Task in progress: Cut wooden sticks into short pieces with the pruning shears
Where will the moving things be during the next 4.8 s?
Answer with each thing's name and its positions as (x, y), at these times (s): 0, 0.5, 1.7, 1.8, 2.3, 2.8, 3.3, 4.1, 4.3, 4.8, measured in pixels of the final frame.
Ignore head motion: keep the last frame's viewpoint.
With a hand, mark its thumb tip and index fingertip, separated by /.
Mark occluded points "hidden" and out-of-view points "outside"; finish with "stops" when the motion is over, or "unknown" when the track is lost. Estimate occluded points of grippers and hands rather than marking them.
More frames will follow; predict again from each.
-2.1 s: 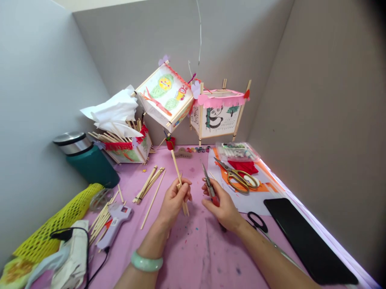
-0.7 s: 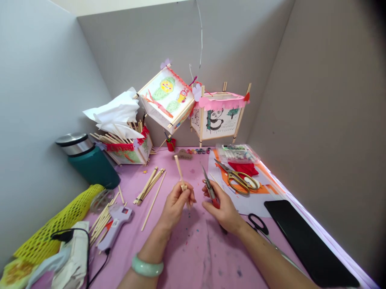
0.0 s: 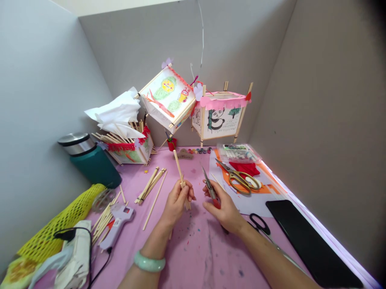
red and white handled pruning shears: (213, 195) (212, 193) (215, 196) (213, 196) (212, 195) (213, 195) (213, 196) (213, 196) (214, 196) (222, 189)
wooden stick: (181, 177) (187, 176) (190, 179) (190, 178) (193, 178) (194, 178) (193, 178) (195, 179) (195, 179) (207, 166)
short wooden stick: (185, 196) (189, 194) (189, 197) hidden hidden hidden hidden hidden hidden (187, 188)
left hand: (189, 185)/(192, 188) (193, 185)/(196, 189) (191, 184)/(196, 192) (192, 184)/(196, 192) (194, 185)/(195, 197) (194, 186)/(196, 197) (193, 186)/(196, 196) (195, 186)/(196, 198) (195, 186)/(197, 199) (190, 185)/(193, 189)
right hand: (205, 203)/(204, 183) (204, 203)/(203, 183) (223, 205)/(210, 187) (223, 204)/(210, 188) (222, 202)/(210, 188) (222, 203)/(209, 188) (223, 205)/(210, 192) (226, 204)/(213, 192) (229, 204)/(214, 193) (231, 201)/(215, 184)

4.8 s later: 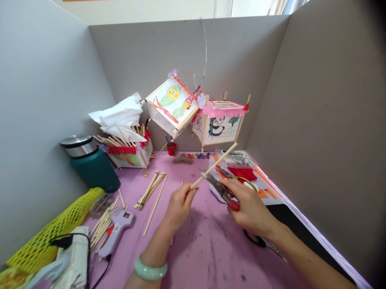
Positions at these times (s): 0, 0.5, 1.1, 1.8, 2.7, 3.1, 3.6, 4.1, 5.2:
red and white handled pruning shears: (224, 193) (214, 193) (205, 201) stops
wooden stick: (209, 170) (201, 175) (192, 179) (188, 184) stops
short wooden stick: (189, 192) (178, 202) (162, 215) hidden hidden hidden hidden hidden hidden
right hand: (233, 205)/(218, 188) (213, 202)/(205, 187) (211, 214)/(200, 201) (210, 217)/(198, 202) (210, 217)/(198, 201) (210, 217)/(197, 201) (207, 216)/(195, 199) (210, 218)/(196, 199) (205, 216)/(196, 198)

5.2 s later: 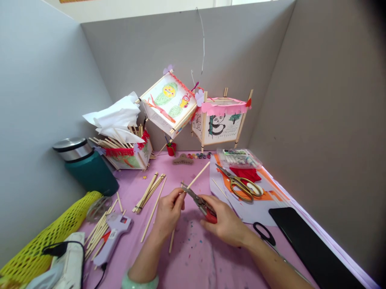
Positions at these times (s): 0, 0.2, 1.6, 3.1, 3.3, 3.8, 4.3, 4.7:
red and white handled pruning shears: (204, 207) (204, 207) (213, 209) (212, 209) stops
wooden stick: (188, 188) (188, 188) (170, 191) (185, 200) (185, 203) stops
left hand: (185, 193)/(188, 196) (185, 195)/(189, 195) (171, 185)/(174, 186) (185, 189)/(183, 187) (189, 191)/(186, 191) (186, 191)/(186, 190) (186, 194)/(186, 194) (191, 196)/(191, 192)
right hand: (205, 222)/(196, 202) (205, 222)/(196, 200) (211, 213)/(197, 207) (214, 205)/(197, 200) (209, 207)/(195, 202) stops

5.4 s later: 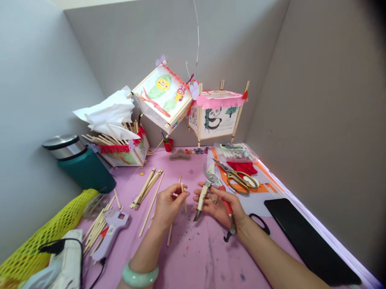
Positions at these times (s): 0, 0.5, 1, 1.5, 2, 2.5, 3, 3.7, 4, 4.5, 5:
red and white handled pruning shears: (213, 193) (242, 181) (217, 198) (213, 202) (212, 201) (211, 201) (210, 200) (195, 198) (189, 188) (189, 185) (190, 184)
wooden stick: (184, 197) (206, 182) (164, 191) (164, 191) (160, 186) (161, 191) (163, 192) (169, 192) stops
short wooden stick: hidden (161, 202) (161, 202) (163, 192) (158, 187) (159, 191) (161, 193) (165, 193) (163, 193) stops
short wooden stick: hidden (160, 209) (161, 202) (161, 195) (162, 187) (162, 192) (164, 193) hidden hidden hidden hidden
left hand: (188, 192)/(188, 188) (208, 175)/(208, 176) (164, 192)/(164, 193) (162, 197)/(164, 197) (161, 180)/(164, 180) (165, 181)/(166, 183) (166, 181)/(170, 182) (170, 184)/(177, 182) (170, 186)/(175, 191) (170, 186)/(175, 194) (170, 186)/(174, 194)
right hand: (214, 190)/(202, 184) (257, 184)/(226, 173) (228, 199)/(203, 192) (221, 207)/(197, 199) (221, 205)/(197, 198) (220, 204)/(197, 197) (219, 204)/(196, 197) (201, 209)/(187, 189) (199, 193)/(184, 180) (197, 185)/(187, 179) (200, 180)/(189, 180)

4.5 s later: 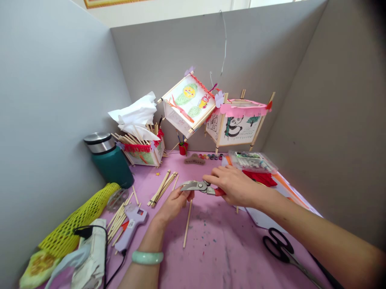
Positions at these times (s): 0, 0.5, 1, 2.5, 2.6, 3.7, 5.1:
red and white handled pruning shears: (209, 189) (209, 189) (212, 188) (208, 191) (208, 192) (216, 191) (228, 201)
left hand: (190, 188)/(193, 196) (190, 188)/(192, 197) (187, 188)/(193, 192) (189, 188)/(192, 192) (189, 188)/(192, 193) (187, 186)/(192, 184) (192, 207)/(189, 212)
right hand: (217, 190)/(207, 184) (219, 186)/(208, 184) (220, 190)/(206, 181) (217, 196)/(202, 183) (218, 197)/(202, 184) (215, 201)/(207, 189) (222, 214)/(215, 194)

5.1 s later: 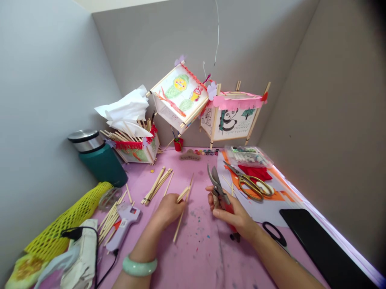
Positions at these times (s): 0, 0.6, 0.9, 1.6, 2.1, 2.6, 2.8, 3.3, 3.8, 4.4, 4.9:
red and white handled pruning shears: (221, 197) (221, 198) (221, 199) (220, 201) (218, 202) (218, 202) (218, 201) (217, 202) stops
wooden stick: (180, 197) (177, 192) (175, 195) (176, 189) (180, 196) (180, 197) (178, 190) hidden hidden hidden hidden
long wooden stick: (184, 208) (186, 193) (181, 197) (179, 175) (180, 176) (182, 176) (182, 172) (179, 184) (178, 185) (175, 186) (175, 175)
short wooden stick: (180, 197) (175, 192) (173, 195) (174, 190) (178, 196) (178, 197) (176, 190) hidden hidden hidden hidden
short wooden stick: (182, 197) (178, 192) (177, 195) (177, 189) (181, 196) (181, 197) hidden hidden hidden hidden hidden
left hand: (186, 204)/(183, 209) (190, 193)/(185, 199) (188, 192)/(187, 194) (185, 185)/(189, 184) (188, 187)/(191, 186) (185, 185)/(191, 182) (183, 184)/(187, 186) (179, 189)/(175, 192) (177, 191)/(175, 193) (174, 192)/(175, 192) (173, 183)/(177, 183)
right hand: (214, 211)/(208, 190) (214, 212)/(207, 191) (214, 213)/(207, 192) (213, 216)/(206, 193) (213, 219)/(205, 195) (212, 220)/(205, 196) (212, 220)/(205, 195) (212, 222)/(204, 196) (212, 226)/(202, 197) stops

